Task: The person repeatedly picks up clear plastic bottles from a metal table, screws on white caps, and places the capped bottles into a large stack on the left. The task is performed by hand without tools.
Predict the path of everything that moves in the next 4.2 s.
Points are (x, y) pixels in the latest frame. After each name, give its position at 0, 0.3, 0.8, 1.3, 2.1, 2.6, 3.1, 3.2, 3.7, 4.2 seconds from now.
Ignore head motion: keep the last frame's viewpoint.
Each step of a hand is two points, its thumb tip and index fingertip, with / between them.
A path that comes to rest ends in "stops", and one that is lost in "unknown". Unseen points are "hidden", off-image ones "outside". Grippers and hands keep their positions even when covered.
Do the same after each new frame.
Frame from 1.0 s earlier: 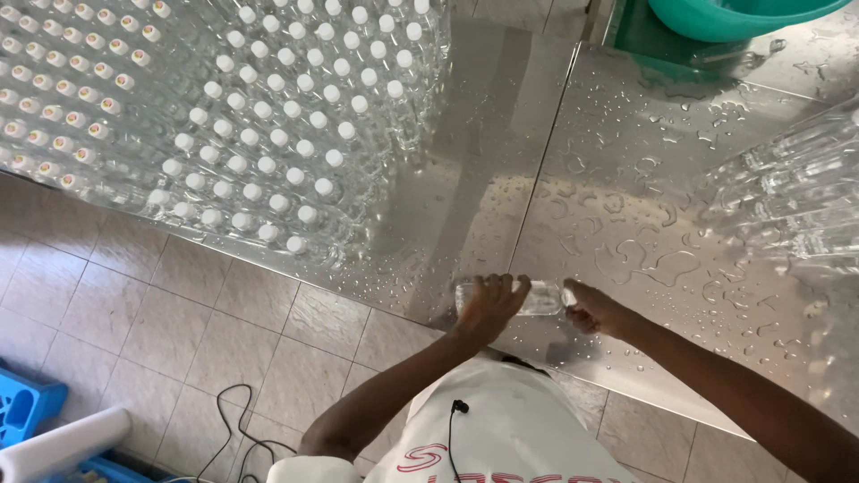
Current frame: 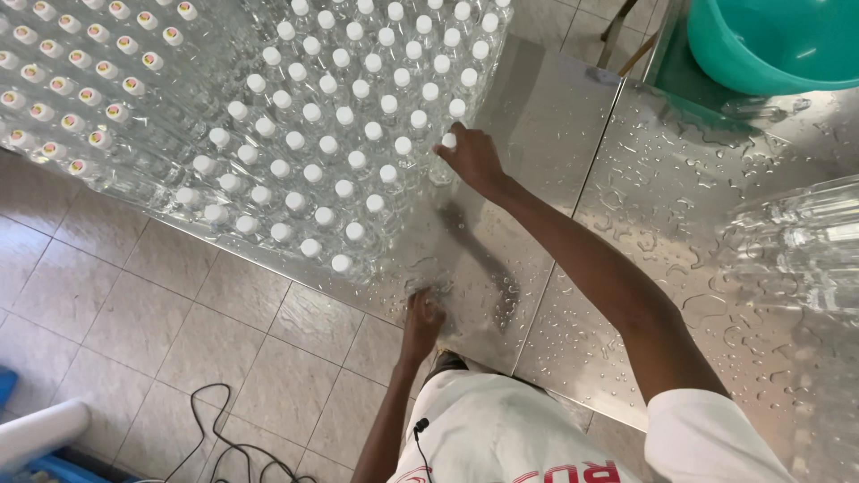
clear plastic bottle with white cap: hidden hidden hidden (831, 313) (735, 346) (689, 377) (675, 378) (672, 379) (650, 399) (627, 383)
left hand: (446, 313)/(432, 288) (455, 321)/(448, 298) (486, 312)/(485, 289) (590, 349)/(586, 327) (725, 399)/(687, 321) (700, 415)/(684, 362) (680, 414)/(663, 356) (676, 416)/(662, 358) (677, 452)/(670, 385) (648, 418)/(640, 372)
right hand: (434, 149)/(450, 137) (429, 151)/(444, 131) (605, 268)/(617, 241) outside (773, 347)/(770, 326) (749, 386)/(733, 361) (732, 399)/(726, 363) (727, 402)/(727, 379) (696, 424)/(700, 381) (677, 377)/(685, 396)

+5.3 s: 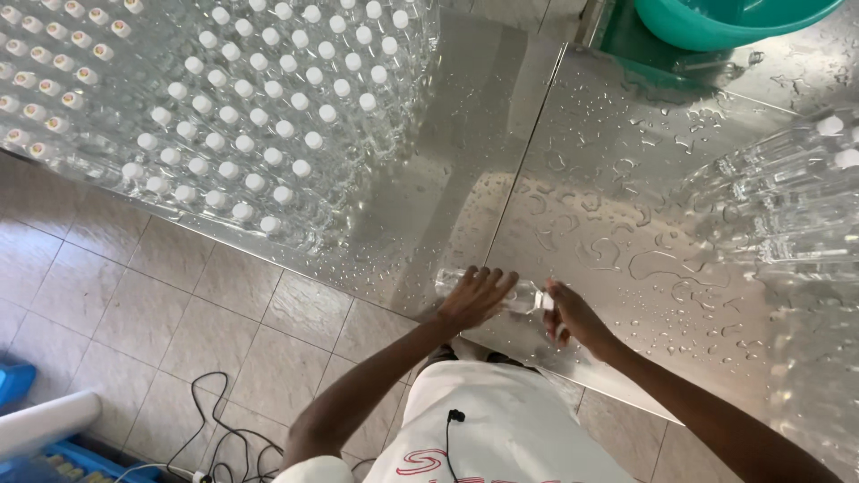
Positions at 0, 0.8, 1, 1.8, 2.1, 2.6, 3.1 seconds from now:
clear plastic bottle with white cap: (497, 291) (359, 154) (358, 153) (363, 158) stops
clear plastic bottle with white cap: (822, 252) (822, 252) (822, 252) (822, 252) (822, 252) (822, 252) (796, 260)
left hand: (504, 304)/(515, 277) (396, 280)/(375, 257) (402, 289)/(388, 271) (405, 293)/(397, 271) (420, 299)/(414, 278) (512, 294)/(506, 272) (567, 322)/(563, 303)
right hand: (544, 288)/(539, 310) (354, 141)/(365, 129) (348, 138)/(362, 124) (368, 176)/(387, 144) (503, 215)/(506, 196) (838, 264)/outside (795, 249)/(851, 258)

